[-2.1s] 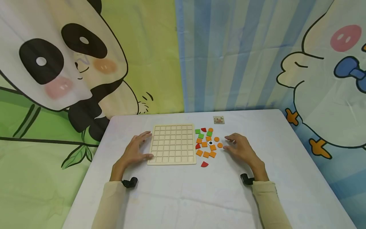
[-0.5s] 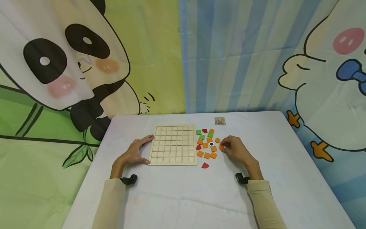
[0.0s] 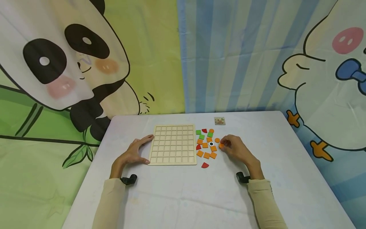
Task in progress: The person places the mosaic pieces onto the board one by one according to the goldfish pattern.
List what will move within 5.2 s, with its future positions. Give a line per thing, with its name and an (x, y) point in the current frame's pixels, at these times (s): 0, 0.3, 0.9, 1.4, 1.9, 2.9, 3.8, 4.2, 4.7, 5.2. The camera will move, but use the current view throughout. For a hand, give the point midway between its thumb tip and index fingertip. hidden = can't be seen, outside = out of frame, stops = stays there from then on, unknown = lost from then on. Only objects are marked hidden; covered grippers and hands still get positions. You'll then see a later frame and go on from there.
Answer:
orange round mosaic piece: (221, 146) (218, 146) (210, 148) (205, 149) (199, 149) (178, 148) (168, 149) (162, 148) (157, 148) (155, 148)
right hand: (220, 147) (216, 147) (208, 150) (203, 151) (197, 151) (176, 150) (165, 149) (159, 149) (154, 148) (152, 148)

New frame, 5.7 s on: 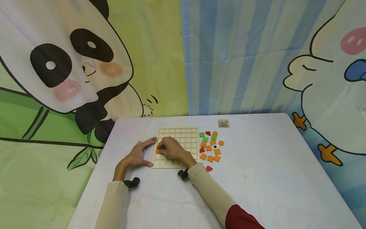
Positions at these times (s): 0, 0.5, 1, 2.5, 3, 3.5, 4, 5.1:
right hand: (156, 151) (160, 149) (173, 144) (211, 139) (219, 143) stops

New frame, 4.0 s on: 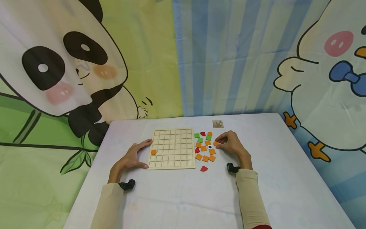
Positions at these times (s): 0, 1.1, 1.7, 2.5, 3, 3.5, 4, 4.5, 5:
orange round mosaic piece: (216, 143) (216, 143) (214, 142) (202, 142) (194, 143) (188, 144) (181, 145) (173, 145) (169, 144)
right hand: (215, 144) (215, 143) (213, 143) (201, 143) (193, 144) (186, 145) (179, 146) (170, 146) (167, 145)

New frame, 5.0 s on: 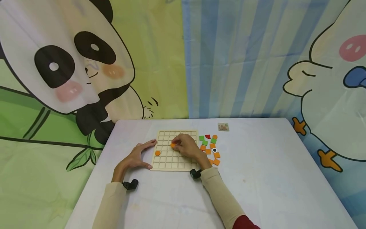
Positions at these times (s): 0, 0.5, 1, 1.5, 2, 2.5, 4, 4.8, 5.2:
orange round mosaic piece: (173, 146) (171, 144) (169, 144) (166, 144) (163, 143) (160, 143) stops
right hand: (171, 146) (168, 145) (166, 144) (163, 145) (160, 143) (158, 143) (175, 137) (210, 133) (216, 136)

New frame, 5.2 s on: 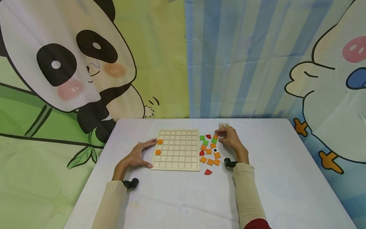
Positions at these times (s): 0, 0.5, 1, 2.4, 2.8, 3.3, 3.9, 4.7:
orange round mosaic piece: (216, 137) (216, 137) (216, 137) (208, 140) (200, 143) (191, 147) (173, 153) (163, 158)
right hand: (216, 136) (216, 137) (216, 138) (206, 140) (198, 144) (189, 148) (171, 153) (160, 158)

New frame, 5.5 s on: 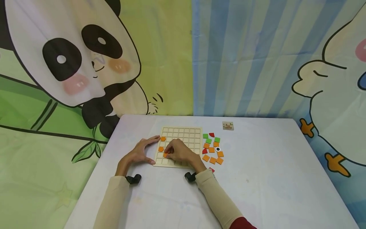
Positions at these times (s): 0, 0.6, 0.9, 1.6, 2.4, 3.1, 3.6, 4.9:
right hand: (163, 155) (166, 154) (171, 153) (190, 146) (204, 147) (203, 151) stops

